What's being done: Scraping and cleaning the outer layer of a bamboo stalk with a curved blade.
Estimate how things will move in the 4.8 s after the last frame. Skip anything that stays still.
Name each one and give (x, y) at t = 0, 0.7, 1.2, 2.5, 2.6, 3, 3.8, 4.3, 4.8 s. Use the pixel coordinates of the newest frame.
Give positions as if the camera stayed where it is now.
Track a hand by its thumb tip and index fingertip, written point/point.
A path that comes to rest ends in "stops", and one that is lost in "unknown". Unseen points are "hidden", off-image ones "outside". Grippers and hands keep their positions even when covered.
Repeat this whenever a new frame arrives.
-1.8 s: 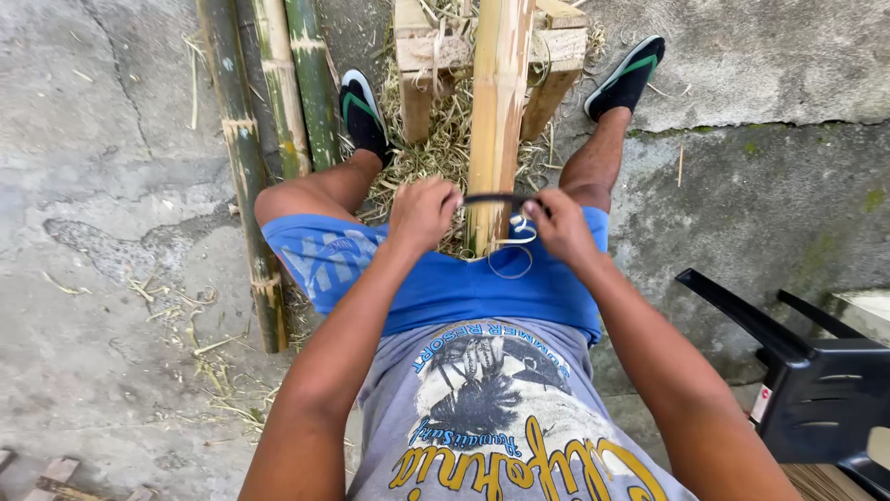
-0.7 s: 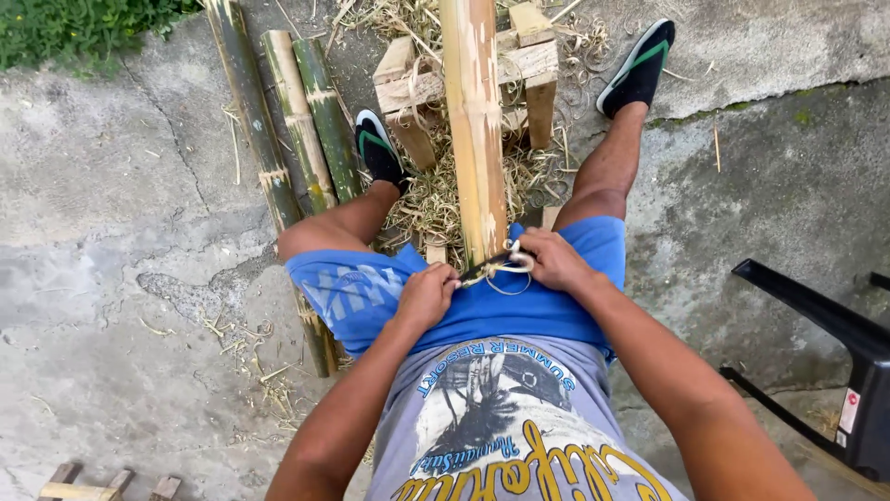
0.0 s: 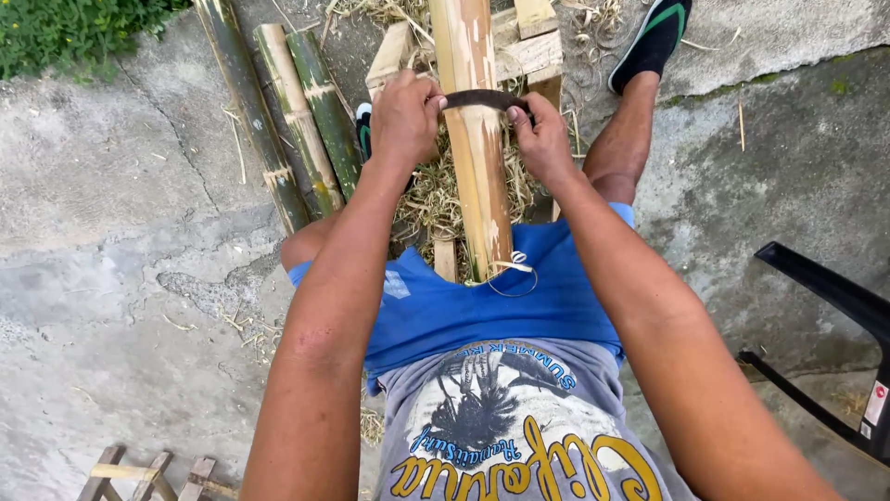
curved metal blade: (483, 97) (500, 257) (481, 102) (486, 139) (487, 188) (486, 149) (484, 43) (494, 201) (480, 35)
left hand: (443, 98)/(436, 103) (463, 271)/(462, 271) (434, 107)/(433, 117) (441, 150)/(438, 162) (444, 196)/(440, 204) (442, 160)/(442, 166) (437, 43)/(432, 49) (449, 213)/(446, 218) (433, 45)/(432, 54)
right hand: (513, 111)/(520, 117) (532, 248)/(537, 248) (516, 107)/(529, 110) (515, 142)/(528, 147) (517, 191)/(533, 193) (520, 152)/(536, 156) (514, 58)/(524, 74) (522, 206)/(536, 209) (514, 41)/(530, 46)

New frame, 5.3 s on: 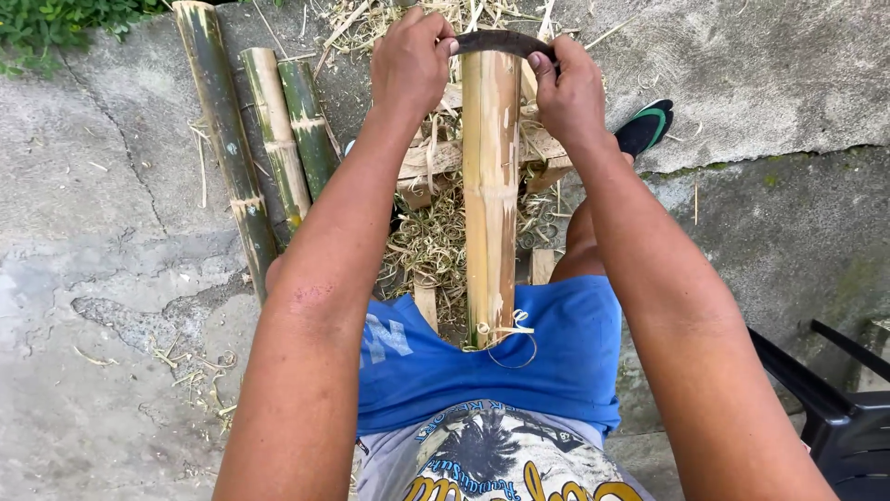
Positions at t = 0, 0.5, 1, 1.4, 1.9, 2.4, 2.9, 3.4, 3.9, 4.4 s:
curved metal blade: (502, 40) (501, 52) (496, 237) (506, 228) (507, 127) (504, 88) (512, 69) (517, 75) (514, 102) (518, 56)
left hand: (453, 42)/(448, 46) (457, 54)/(452, 59) (451, 243)/(449, 250) (453, 226)/(453, 230) (454, 102)/(438, 96) (456, 58)/(454, 63) (465, 37)/(469, 39) (470, 41)/(470, 43) (464, 68)/(465, 71) (464, 18)/(463, 21)
right hand: (534, 53)/(548, 70) (537, 66)/(547, 85) (524, 243)/(542, 247) (532, 255)/(538, 234) (559, 134)/(555, 113) (563, 81)/(559, 80) (571, 69)/(567, 65) (572, 70)/(567, 65) (569, 93)/(567, 90) (576, 54)/(572, 46)

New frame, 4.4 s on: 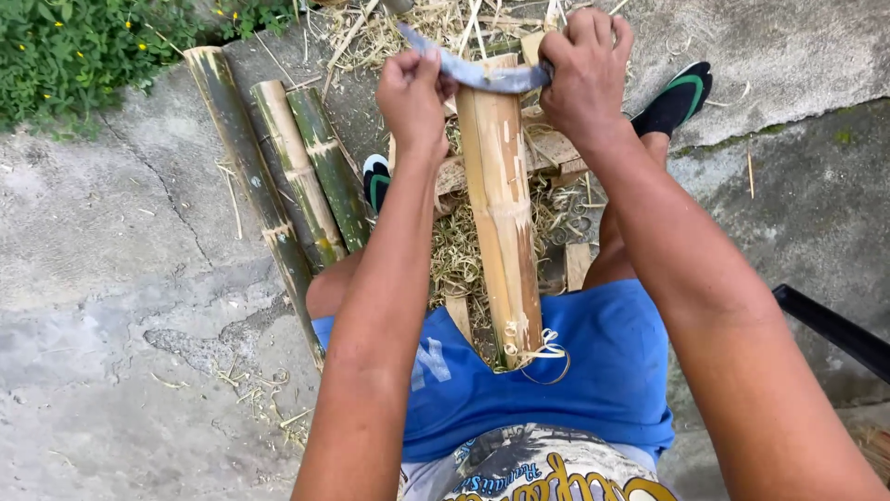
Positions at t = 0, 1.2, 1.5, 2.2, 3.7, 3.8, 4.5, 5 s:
curved metal blade: (495, 81) (493, 38) (500, 127) (500, 93) (577, 68) (562, 71) (572, 110) (495, 220)
left hand: (431, 53)/(431, 56) (426, 9)/(430, 14) (441, 108)/(439, 110) (441, 65)/(440, 68) (542, 275)/(478, 239) (533, 276)/(473, 240) (517, 279)/(506, 244) (445, 201)/(450, 205)
right hand: (558, 67)/(552, 60) (556, 37)/(543, 31) (555, 106)/(551, 102) (553, 80)/(551, 73) (587, 131)/(608, 114) (582, 124)/(602, 109) (571, 156)/(588, 146) (545, 223)/(533, 208)

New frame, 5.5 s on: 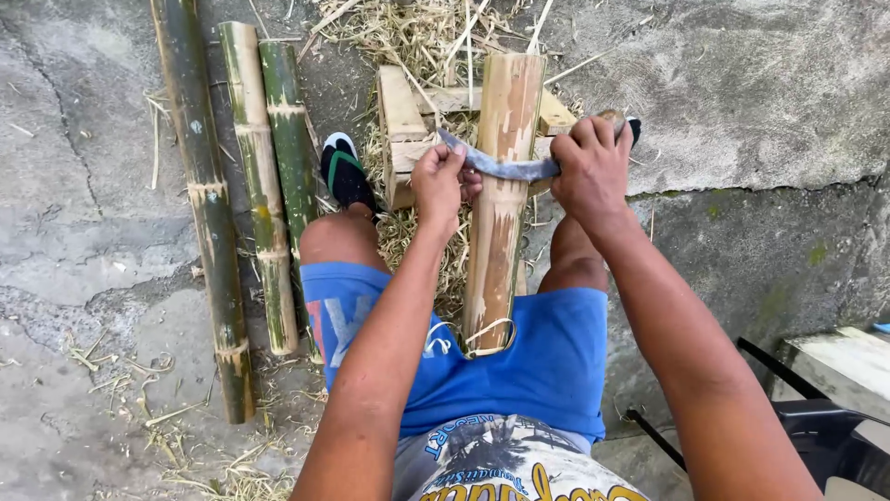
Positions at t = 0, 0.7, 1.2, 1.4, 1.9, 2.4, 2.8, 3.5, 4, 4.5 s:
curved metal blade: (508, 170) (516, 80) (530, 21) (522, 96) (520, 115) (542, 8) (520, 145) (532, 38) (520, 143) (534, 22)
left hand: (459, 147)/(465, 154) (464, 45)/(471, 59) outside (471, 57)/(478, 65) (472, 82)/(477, 91) outside (475, 121)/(477, 127) outside/(488, 2) (472, 120)/(473, 131) outside
right hand: (562, 165)/(560, 155) (573, 83)/(569, 81) (589, 20)/(586, 11) (579, 95)/(578, 91) (574, 106)/(572, 99) (589, 31)/(583, 22) (568, 142)/(567, 130) (588, 42)/(579, 39) (575, 132)/(574, 121) (587, 30)/(580, 30)

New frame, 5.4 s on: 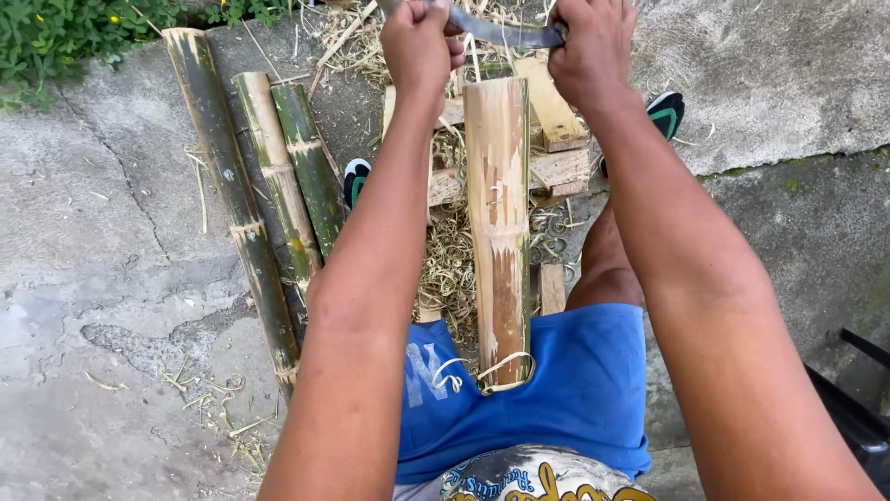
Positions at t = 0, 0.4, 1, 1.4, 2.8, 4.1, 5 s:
curved metal blade: (510, 35) (508, 165) (520, 56) (514, 169) (511, 164) (512, 170) (508, 160)
left hand: (439, 9)/(447, 22) (460, 148)/(461, 156) (456, 26)/(467, 35) (463, 144)/(460, 153) (462, 139)/(463, 147) (465, 142)/(459, 155) (456, 131)/(458, 140)
right hand: (567, 34)/(561, 37) (568, 156)/(562, 144) (571, 52)/(567, 56) (566, 166)/(562, 151) (553, 145)/(554, 145) (566, 169)/(560, 153) (567, 160)/(562, 146)

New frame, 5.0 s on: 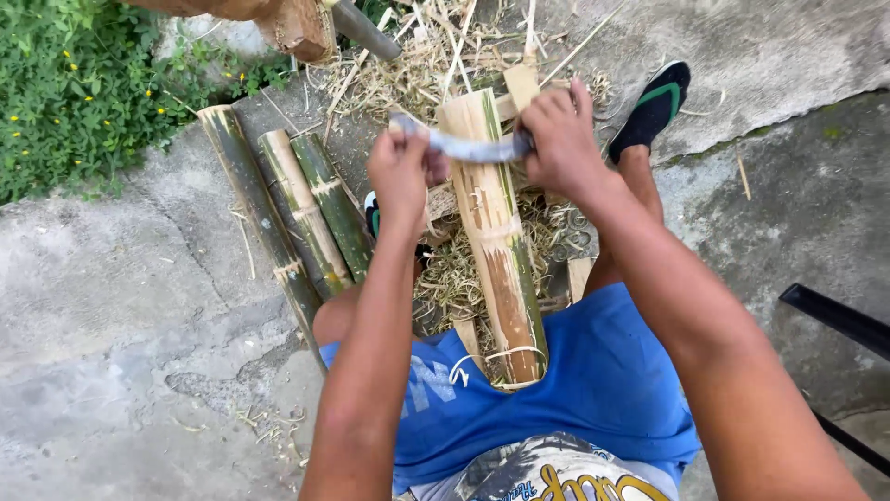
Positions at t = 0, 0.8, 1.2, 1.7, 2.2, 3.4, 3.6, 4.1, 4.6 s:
curved metal blade: (476, 150) (472, 128) (442, 63) (445, 108) (466, 191) (441, 131) (453, 168) (494, 321) (462, 124)
left hand: (421, 131)/(424, 139) (411, 116)/(424, 127) (381, 56)/(372, 70) (415, 122)/(411, 125) (430, 203)/(430, 208) (408, 136)/(406, 144) (419, 174)/(418, 184) (451, 325)/(450, 329) (423, 134)/(421, 144)
right hand: (535, 142)/(526, 130) (537, 102)/(528, 99) (491, 84)/(488, 66) (474, 112)/(504, 118) (498, 197)/(516, 198) (471, 140)/(493, 144) (478, 180)/(500, 181) (525, 325)/(539, 323) (497, 131)/(517, 139)

